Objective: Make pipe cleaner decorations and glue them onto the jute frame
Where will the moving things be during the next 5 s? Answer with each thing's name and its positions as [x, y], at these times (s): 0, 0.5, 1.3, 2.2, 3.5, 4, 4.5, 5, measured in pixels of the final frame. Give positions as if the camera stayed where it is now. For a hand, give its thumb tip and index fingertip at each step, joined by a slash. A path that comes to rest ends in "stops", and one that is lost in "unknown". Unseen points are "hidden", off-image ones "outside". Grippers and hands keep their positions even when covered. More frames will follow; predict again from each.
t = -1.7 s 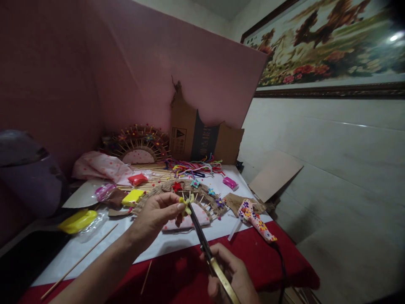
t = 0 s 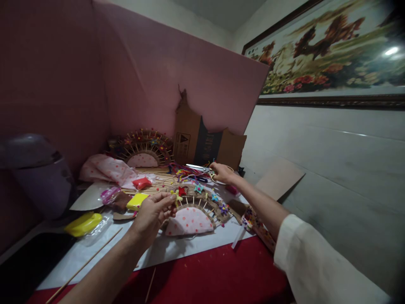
gold-handled scissors: [208, 171] [206, 179] stops
yellow pipe cleaner star: [177, 197] [177, 196] [183, 199] [189, 208] [188, 206] [187, 211] stops
left hand: [179, 196]/[174, 199] [179, 195]/[175, 199] [185, 199]/[182, 204] [190, 205]/[188, 212] [191, 206]/[187, 214] [192, 205]/[188, 211] [191, 207]/[186, 219] [192, 208]/[187, 218]
right hand: [213, 177]/[209, 169] [207, 182]/[207, 182] [211, 181]/[207, 180] [193, 207]/[191, 207] [197, 202]/[194, 209] [191, 213]/[190, 215] [191, 213]/[190, 217] [196, 206]/[191, 208]

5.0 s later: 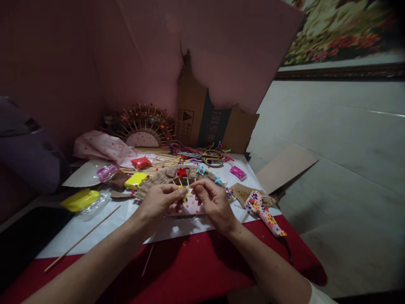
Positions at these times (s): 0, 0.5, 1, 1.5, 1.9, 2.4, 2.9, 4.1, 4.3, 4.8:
yellow pipe cleaner star: [186, 193] [185, 194] [185, 196] [192, 188] [189, 190] [183, 183] [185, 185] [241, 212] [249, 216] [156, 162]
floral hot glue gun: [261, 209] [261, 209] [261, 209] [261, 209] [261, 209] [261, 209] [261, 205] [327, 185] [315, 186] [207, 173]
small cardboard scrap: [242, 193] [242, 193] [242, 193] [242, 193] [242, 193] [242, 193] [242, 193] [255, 187] [247, 194] [247, 194]
left hand: [191, 190]/[184, 200] [190, 191]/[183, 202] [193, 192]/[184, 205] [189, 187]/[187, 195] [191, 190]/[187, 198] [189, 185]/[184, 195] [190, 186]/[186, 195] [251, 214]/[253, 217] [246, 218]/[245, 224] [159, 167]/[158, 172]
right hand: [195, 188]/[190, 190] [192, 193]/[187, 196] [190, 193]/[190, 196] [197, 186]/[196, 190] [195, 188]/[193, 191] [232, 189]/[226, 187] [266, 215]/[263, 205] [305, 195]/[308, 199] [294, 197]/[289, 198] [203, 182]/[208, 199]

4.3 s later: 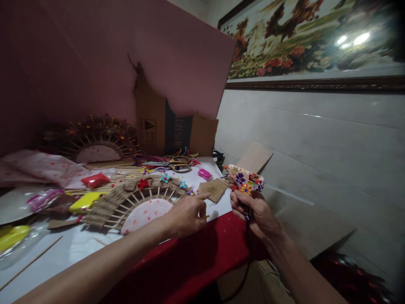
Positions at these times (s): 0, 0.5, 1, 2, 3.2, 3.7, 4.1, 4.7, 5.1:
yellow pipe cleaner star: [206, 217] [103, 181] [92, 188] [91, 190] stops
floral hot glue gun: [246, 181] [151, 184] [130, 174] [121, 177] stops
left hand: [203, 220]/[203, 226] [105, 185]/[107, 191] [92, 190]/[96, 193] stops
right hand: [235, 192]/[234, 194] [152, 193]/[161, 209] [135, 185]/[147, 191] [126, 189]/[138, 191] [125, 190]/[139, 190] [128, 189]/[140, 191] [127, 189]/[141, 190] [125, 187]/[141, 190] [124, 188]/[140, 192]

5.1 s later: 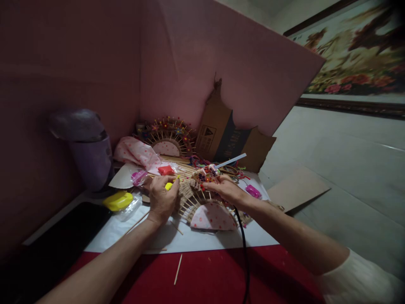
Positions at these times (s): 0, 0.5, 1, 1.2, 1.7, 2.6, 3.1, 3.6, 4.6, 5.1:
yellow pipe cleaner star: [177, 179] [177, 178] [177, 178] [177, 178] [176, 178] [186, 176] [191, 175] [193, 177] [193, 182] [190, 180]
floral hot glue gun: [208, 176] [205, 176] [205, 177] [205, 177] [212, 172] [276, 222] hidden hidden hidden hidden
right hand: [203, 184]/[213, 191] [201, 186]/[211, 193] [203, 186]/[212, 193] [202, 186]/[212, 194] [205, 180]/[214, 189] [278, 227]/[280, 228] [204, 170]/[199, 174] [194, 172]/[192, 176] [192, 174]/[192, 178] [191, 180]/[187, 178]

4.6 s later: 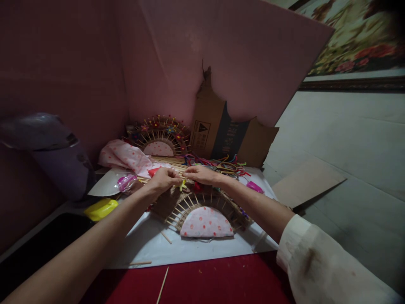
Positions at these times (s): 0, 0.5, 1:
left hand: [185, 182]/[179, 182] [185, 183]/[181, 176] [182, 186]/[180, 173]
right hand: [183, 176]/[184, 180] [181, 183]/[178, 180] [184, 187]/[177, 181]

